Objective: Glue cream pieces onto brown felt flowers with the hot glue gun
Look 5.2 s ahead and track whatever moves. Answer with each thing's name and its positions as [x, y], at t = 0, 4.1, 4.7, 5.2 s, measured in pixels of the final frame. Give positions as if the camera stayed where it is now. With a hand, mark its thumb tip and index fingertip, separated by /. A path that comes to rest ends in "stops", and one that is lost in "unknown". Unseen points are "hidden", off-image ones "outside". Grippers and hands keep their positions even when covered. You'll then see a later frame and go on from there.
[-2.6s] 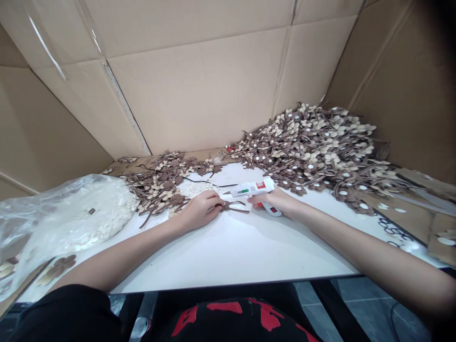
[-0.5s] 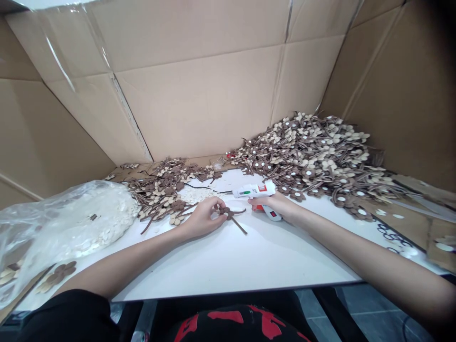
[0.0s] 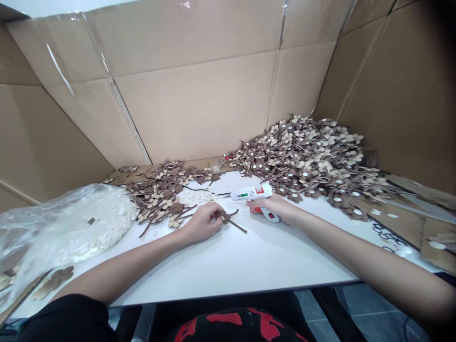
left hand: [220, 219]/[226, 219] [214, 203]/[211, 202] [181, 208]/[179, 203] [175, 214]/[175, 207]

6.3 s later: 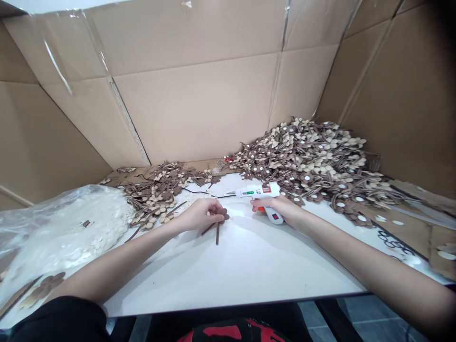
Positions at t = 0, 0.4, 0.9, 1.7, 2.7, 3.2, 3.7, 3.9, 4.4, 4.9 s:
white hot glue gun: [262, 193] [261, 194] [258, 202] [254, 204] [253, 205] [253, 206] [252, 206] [254, 205] stops
left hand: [225, 217]/[224, 215] [214, 206]/[223, 207] [215, 205]/[217, 208] [207, 205]/[210, 207] [204, 204]/[211, 203] [203, 204]/[210, 206] [204, 204]/[211, 204] [206, 204]/[213, 202] [211, 204]/[211, 206] [213, 205]/[212, 206]
right hand: [253, 204]/[255, 206] [252, 204]/[251, 202] [253, 214]/[253, 213] [251, 217]/[255, 218] [250, 218]/[254, 219] [251, 219]/[255, 219] [250, 218]/[251, 217] stops

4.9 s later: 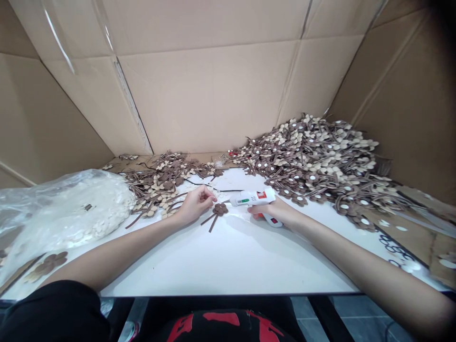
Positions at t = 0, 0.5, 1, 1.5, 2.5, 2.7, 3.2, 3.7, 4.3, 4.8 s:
left hand: [215, 198]/[214, 199] [216, 198]/[217, 196] [217, 198]/[216, 199] [219, 198]/[218, 200] [222, 204]/[224, 207] [222, 207]/[224, 210] [221, 209]/[226, 209] [222, 210]/[225, 211] [223, 212]/[225, 208] [221, 211]/[223, 202]
right hand: [252, 211]/[254, 210] [252, 211]/[252, 208] [252, 211]/[254, 210] [252, 210]/[253, 209] [252, 208]/[249, 202] [252, 208]/[251, 205] stops

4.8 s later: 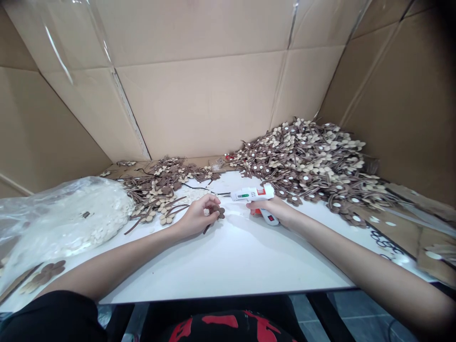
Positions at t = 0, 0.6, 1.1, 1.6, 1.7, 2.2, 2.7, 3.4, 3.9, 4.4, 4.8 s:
white hot glue gun: [257, 195] [256, 195] [257, 196] [256, 195] [256, 196] [257, 195] [261, 193] [264, 189] [258, 199] [252, 202] [252, 204]
brown felt flower with stems: [219, 213] [229, 233] hidden hidden hidden hidden hidden hidden hidden hidden hidden
brown felt flower with stems: hidden hidden hidden hidden hidden hidden [203, 188] [223, 201] [218, 214] stops
left hand: [219, 213]/[220, 205] [226, 236]/[237, 235] [245, 156]/[246, 134] unknown
right hand: [250, 207]/[250, 205] [249, 207]/[248, 203] [249, 208]/[248, 206] [249, 208]/[248, 205] [249, 208]/[250, 206] [249, 205]/[250, 204] [251, 203]/[252, 202] [252, 199]/[256, 202] [251, 209]/[252, 209] [249, 215]/[255, 216] [249, 215]/[255, 217]

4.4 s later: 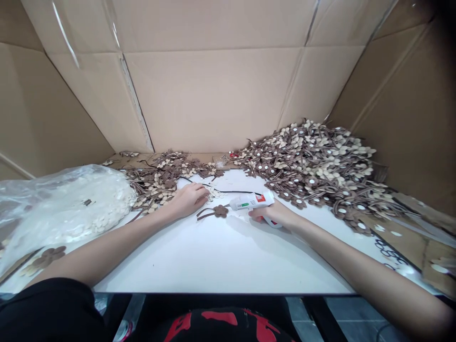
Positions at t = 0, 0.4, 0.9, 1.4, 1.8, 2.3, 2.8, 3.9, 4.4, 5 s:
left hand: [208, 197]/[210, 196] [208, 197]/[210, 197] [208, 197]/[210, 198] [207, 200]/[208, 199] [210, 205]/[216, 202] [209, 197]/[212, 199] [217, 200]/[218, 199] [221, 204]/[220, 208] [223, 205]/[220, 209] [222, 206]/[224, 208]

